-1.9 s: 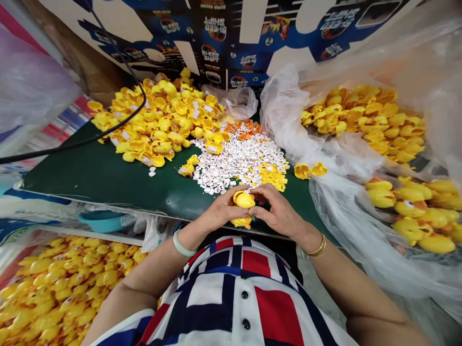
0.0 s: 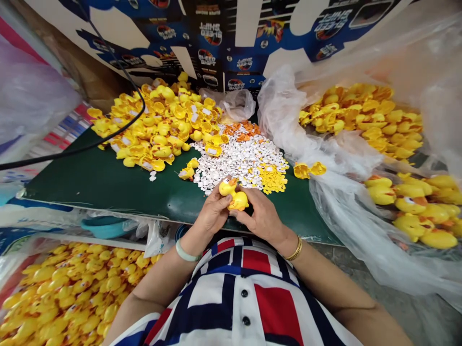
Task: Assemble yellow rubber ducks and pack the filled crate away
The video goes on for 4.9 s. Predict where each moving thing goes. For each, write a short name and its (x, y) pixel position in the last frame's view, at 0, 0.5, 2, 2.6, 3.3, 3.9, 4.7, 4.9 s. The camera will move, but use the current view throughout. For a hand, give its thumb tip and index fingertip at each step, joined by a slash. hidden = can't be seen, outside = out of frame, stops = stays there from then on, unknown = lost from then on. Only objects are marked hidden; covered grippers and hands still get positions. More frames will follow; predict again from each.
small orange duck beak: hidden hidden hidden hidden hidden (221, 187) (205, 195) (201, 197)
left hand: (233, 196)/(230, 180) (235, 180)/(238, 181) (212, 167)/(213, 165) (207, 149)/(211, 141) (180, 147)/(177, 140) (216, 191)/(214, 183) (200, 209)/(211, 204) (207, 201)/(205, 195)
right hand: (232, 212)/(236, 189) (229, 218)/(238, 190) (281, 202)/(284, 206) (267, 157)/(263, 158) (239, 142)/(239, 141) (225, 185)/(224, 189) (225, 199)/(223, 200) (227, 200)/(226, 203)

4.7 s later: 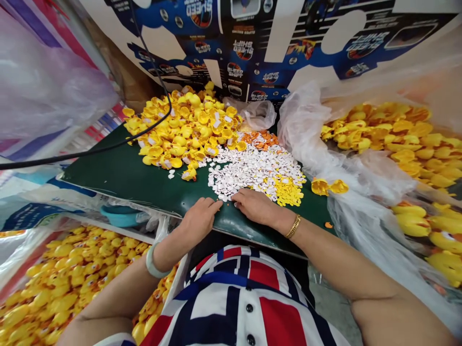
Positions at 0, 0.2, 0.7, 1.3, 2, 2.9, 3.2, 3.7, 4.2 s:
yellow duck half with white insert: (190, 172) (190, 172) (190, 172) (190, 172) (190, 172) (245, 204) (254, 228) (247, 218) (253, 221)
small orange duck beak: (220, 197) (216, 198) (234, 201) (239, 208) (240, 207) (247, 183) (243, 199) (258, 211) (260, 213)
small white duck eye piece: hidden hidden (240, 208) (244, 206) (245, 206) (249, 179) (246, 195) (260, 206) hidden
left hand: (213, 210)/(224, 207) (221, 203)/(220, 197) (238, 204)/(232, 197) (243, 214)/(243, 204) (246, 213)/(245, 207) (236, 220)/(247, 216) (243, 218)/(247, 201) (243, 201)/(251, 202) (251, 207)/(257, 204)
right hand: (238, 204)/(236, 205) (240, 205)/(238, 208) (239, 209)/(239, 207) (245, 207)/(245, 204) (249, 210)/(244, 205) (251, 182)/(248, 180) (248, 198)/(241, 192) (260, 216)/(256, 204) (260, 218)/(254, 203)

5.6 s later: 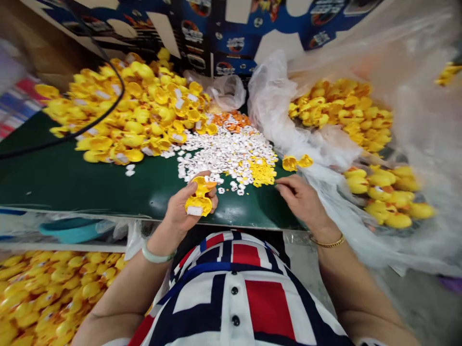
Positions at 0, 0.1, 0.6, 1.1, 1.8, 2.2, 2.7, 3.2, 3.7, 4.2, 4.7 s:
yellow duck half with white insert: (199, 197) (207, 195) (240, 184) (238, 180) (241, 185) (235, 185) (241, 190) (231, 189) (236, 196) (232, 197) (240, 202)
plain yellow duck half shell: (297, 162) (297, 162) (297, 162) (297, 162) (297, 162) (296, 162) (287, 208) (279, 203) (246, 190) (234, 192) (240, 193)
small orange duck beak: (211, 188) (217, 186) (245, 176) (244, 169) (243, 176) (241, 177) (239, 178) (237, 179) hidden hidden hidden
left hand: (196, 184)/(208, 176) (204, 180)/(216, 173) (231, 162)/(243, 164) (232, 158)/(240, 161) (232, 166)/(237, 171) (227, 166)/(233, 169) (234, 171)/(241, 174) (221, 168)/(234, 173) (222, 169)/(244, 177) (222, 169)/(242, 179) (244, 207)/(243, 179)
right hand: (280, 185)/(276, 183) (307, 186)/(304, 183) (264, 190)/(262, 188) (262, 183)/(259, 184) (245, 205)/(236, 202) (300, 164)/(295, 155) (270, 207)/(285, 199) (294, 214)/(277, 200) (251, 208)/(245, 187) (237, 208)/(231, 193) (242, 205)/(241, 185)

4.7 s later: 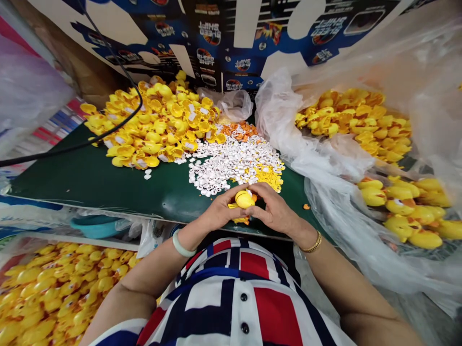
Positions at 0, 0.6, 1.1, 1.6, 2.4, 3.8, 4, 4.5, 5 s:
yellow duck half with white insert: (243, 206) (239, 195) (238, 200) (209, 212) hidden hidden hidden hidden hidden
plain yellow duck half shell: (245, 199) (242, 195) (239, 202) (210, 216) hidden hidden hidden hidden hidden
small white duck eye piece: hidden (230, 183) (225, 183) (199, 195) hidden hidden hidden hidden hidden
yellow duck half with white insert: hidden hidden hidden hidden hidden (199, 191) (201, 194) (222, 212) (236, 214)
left hand: (248, 212)/(249, 185) (240, 197)/(235, 178) (237, 181)/(237, 184) (213, 197)/(212, 197) (155, 164)/(152, 155) (184, 162)/(200, 174) (194, 167)/(202, 175) (233, 190)/(234, 189) (242, 194)/(239, 189)
right hand: (246, 209)/(246, 191) (239, 211)/(244, 188) (231, 211)/(239, 195) (208, 235)/(212, 207) (219, 228)/(222, 226) (241, 139)/(240, 140) (239, 142)/(238, 145) (239, 195)/(235, 197) (246, 194)/(241, 192)

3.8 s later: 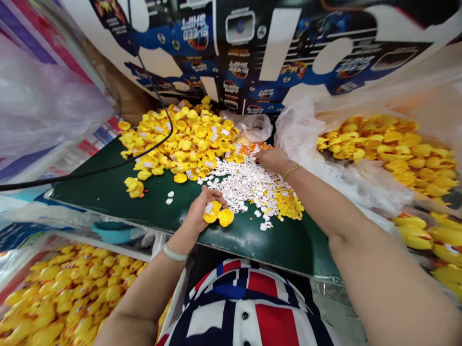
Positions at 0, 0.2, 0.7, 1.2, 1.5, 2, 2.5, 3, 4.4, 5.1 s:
yellow duck half with white insert: (218, 213) (220, 216) (241, 239) (256, 243) (250, 252) (256, 250) (257, 247) (256, 245) (256, 240) (255, 254)
small orange duck beak: hidden hidden (252, 214) (259, 216) (263, 232) (262, 223) (265, 230) (269, 223) (268, 231) (268, 245)
left hand: (207, 184)/(220, 194) (215, 189)/(222, 196) (254, 217)/(254, 214) (263, 222)/(259, 215) (266, 234)/(261, 230) (269, 230)/(263, 223) (270, 237)/(266, 229) (254, 217)/(253, 217) (262, 237)/(263, 225) (258, 236)/(267, 232)
right hand: (260, 160)/(258, 160) (258, 164)/(257, 166) (259, 222)/(255, 223) (267, 222)/(261, 219) (270, 232)/(260, 232) (270, 221)/(264, 220) (274, 225)/(269, 224) (272, 229)/(268, 216) (268, 239)/(261, 221) (270, 252)/(263, 231)

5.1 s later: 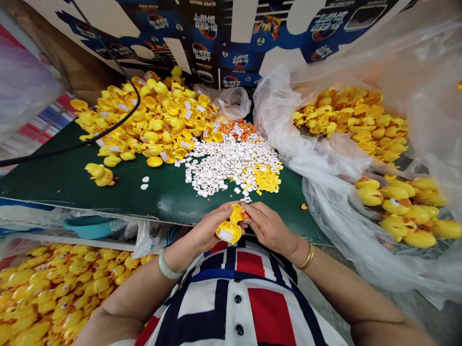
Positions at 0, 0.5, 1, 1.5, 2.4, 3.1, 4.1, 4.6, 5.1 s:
yellow duck half with white insert: (232, 225) (229, 205) (231, 195) (231, 196) (229, 190) (229, 190) (227, 195) (226, 196) (224, 199)
small orange duck beak: (244, 215) (241, 196) (238, 183) (238, 186) (239, 179) hidden (236, 184) (235, 184) (234, 187)
plain yellow duck half shell: hidden hidden hidden hidden hidden hidden (284, 208) (283, 206) (270, 207)
left hand: (235, 207)/(244, 205) (231, 190)/(239, 184) (231, 179)/(234, 176) (231, 180)/(232, 180) (231, 173)/(233, 174) (232, 173)/(235, 173) (228, 179)/(232, 177) (227, 181)/(231, 178) (225, 184)/(229, 180)
right hand: (247, 222)/(238, 202) (260, 195)/(261, 196) (249, 208)/(245, 205) (242, 221)/(230, 210) (308, 128)/(322, 120) (317, 123)/(324, 122) (298, 208)/(294, 205) (290, 215)/(286, 202) (260, 199)/(268, 196)

